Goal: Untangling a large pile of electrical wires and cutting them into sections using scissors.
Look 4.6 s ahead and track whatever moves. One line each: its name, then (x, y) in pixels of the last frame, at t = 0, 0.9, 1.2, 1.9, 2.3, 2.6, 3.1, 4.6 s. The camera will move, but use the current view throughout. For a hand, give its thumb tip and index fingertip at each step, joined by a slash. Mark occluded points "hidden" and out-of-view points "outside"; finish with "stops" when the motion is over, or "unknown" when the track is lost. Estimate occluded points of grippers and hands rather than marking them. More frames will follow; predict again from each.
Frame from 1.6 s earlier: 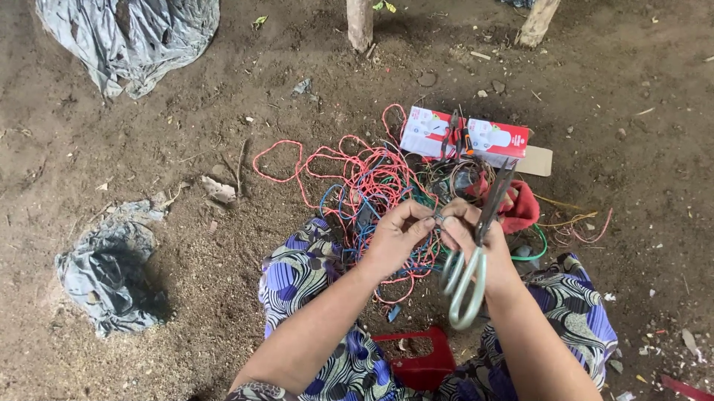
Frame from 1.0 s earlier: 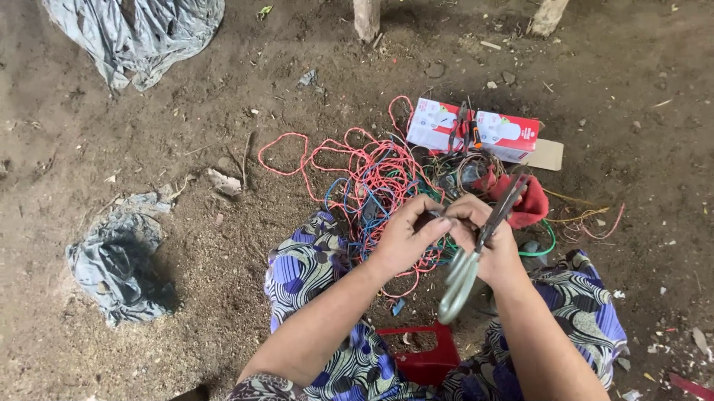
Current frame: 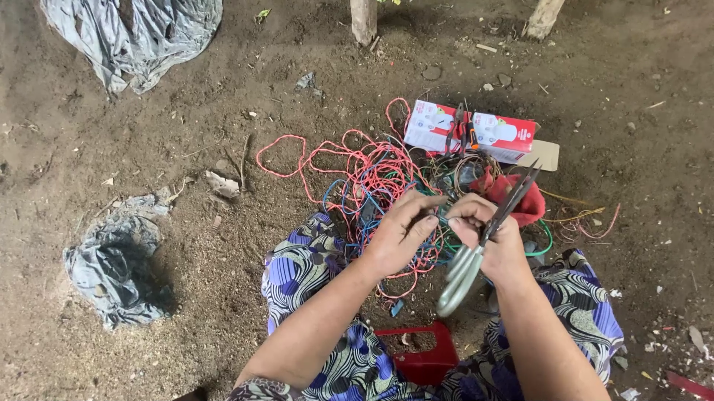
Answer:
thin blue electrical wire: (442, 213) (435, 228) (437, 231) (434, 211) stops
left hand: (433, 215)/(443, 198) (431, 222)/(427, 221) (435, 230)/(426, 227) (428, 213)/(425, 210) (431, 215)/(429, 215) (433, 214)/(432, 222) (436, 220)/(434, 232) (429, 215)/(425, 226)
right hand: (451, 217)/(446, 221) (443, 223)/(441, 234) (441, 233)/(441, 233) (441, 225)/(437, 207) (445, 219)/(445, 214) (446, 217)/(448, 217) (447, 215)/(447, 219) (447, 214)/(449, 207)

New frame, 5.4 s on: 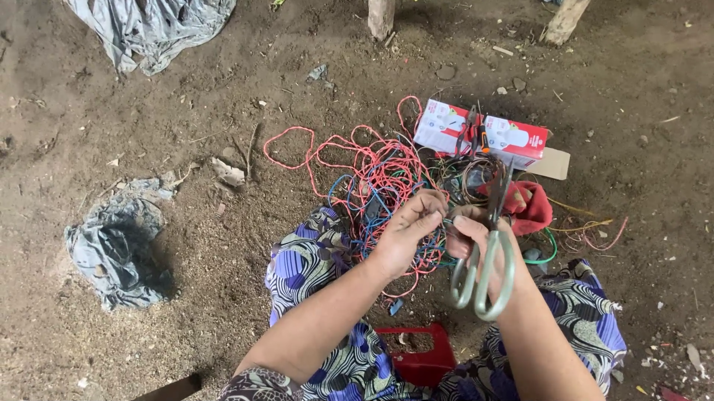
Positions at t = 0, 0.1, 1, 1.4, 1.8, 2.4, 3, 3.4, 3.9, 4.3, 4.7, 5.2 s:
large scissors with pale green handles: (492, 235) (493, 234) (488, 243) (491, 234) (502, 231) (488, 231) (490, 235) (486, 236) (466, 249) (477, 251) (474, 251) (479, 240)
thin blue electrical wire: (447, 219) (446, 220) (445, 222) (445, 233) (445, 209) (437, 204) (449, 216) (449, 219) (446, 227) (452, 225) (449, 226) (443, 216)
left hand: (438, 210)/(441, 218) (429, 203)/(437, 215) (431, 223)/(439, 217) (438, 225)/(440, 218) (437, 212)/(435, 211) (426, 200)/(424, 203) (441, 215)/(439, 216) (444, 220)/(441, 219) (438, 225)/(435, 229) (445, 233)/(441, 237) (445, 238)/(437, 242) (433, 217)/(439, 213)
right hand: (454, 219)/(451, 219) (452, 217)/(451, 220) (454, 229)/(455, 225) (453, 231)/(455, 238) (470, 213)/(457, 210) (454, 213)/(448, 220) (457, 222)/(458, 215) (452, 220)/(459, 219) (452, 224)/(456, 226) (452, 225)/(457, 227) (446, 224)/(451, 228) (449, 219)/(448, 214)

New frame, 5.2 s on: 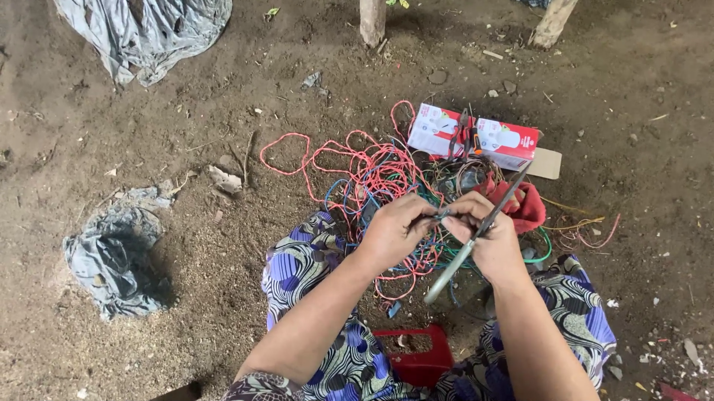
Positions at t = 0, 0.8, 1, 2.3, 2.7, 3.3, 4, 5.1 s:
large scissors with pale green handles: (474, 239) (482, 225) (481, 223) (477, 225) (480, 224) (444, 253) (436, 263) (446, 260)
thin blue electrical wire: (438, 216) (440, 218) (440, 221) (438, 217) (441, 218) (415, 210) (412, 204) (419, 205)
left hand: (429, 217)/(434, 214) (429, 208)/(430, 214) (444, 231)/(431, 214) (430, 218)/(430, 215) (432, 220)/(430, 207) (414, 209)/(420, 205) (406, 204)/(413, 202) (415, 210)/(419, 206)
right hand: (445, 219)/(444, 214) (448, 211)/(454, 219) (450, 211)/(458, 220) (447, 213)/(444, 214) (450, 212)/(447, 212) (421, 243)/(432, 228) (422, 260)/(426, 249) (456, 261)/(439, 259)

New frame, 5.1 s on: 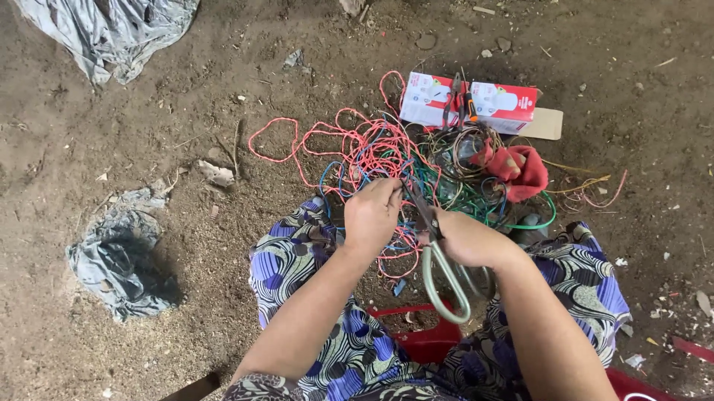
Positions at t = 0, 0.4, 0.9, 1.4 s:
large scissors with pale green handles: (434, 239) (437, 218) (423, 231) (431, 222)
thin blue electrical wire: (402, 185) (412, 192) (414, 195) (415, 204)
left hand: (398, 190)/(402, 186) (408, 191)/(410, 185) (411, 197)/(410, 190) (413, 217)/(410, 210)
right hand: (445, 240)/(427, 239) (440, 193)/(429, 189) (441, 240)/(437, 233) (435, 231)/(435, 207)

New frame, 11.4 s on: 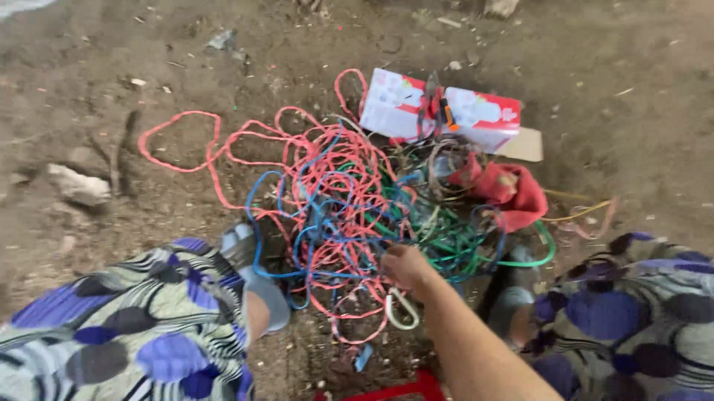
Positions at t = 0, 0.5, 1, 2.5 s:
thin blue electrical wire: (335, 234) (324, 225) (323, 242) (294, 193)
right hand: (382, 260)/(382, 255) (383, 258)/(383, 253) (382, 275)/(386, 272) (379, 243)/(391, 237)

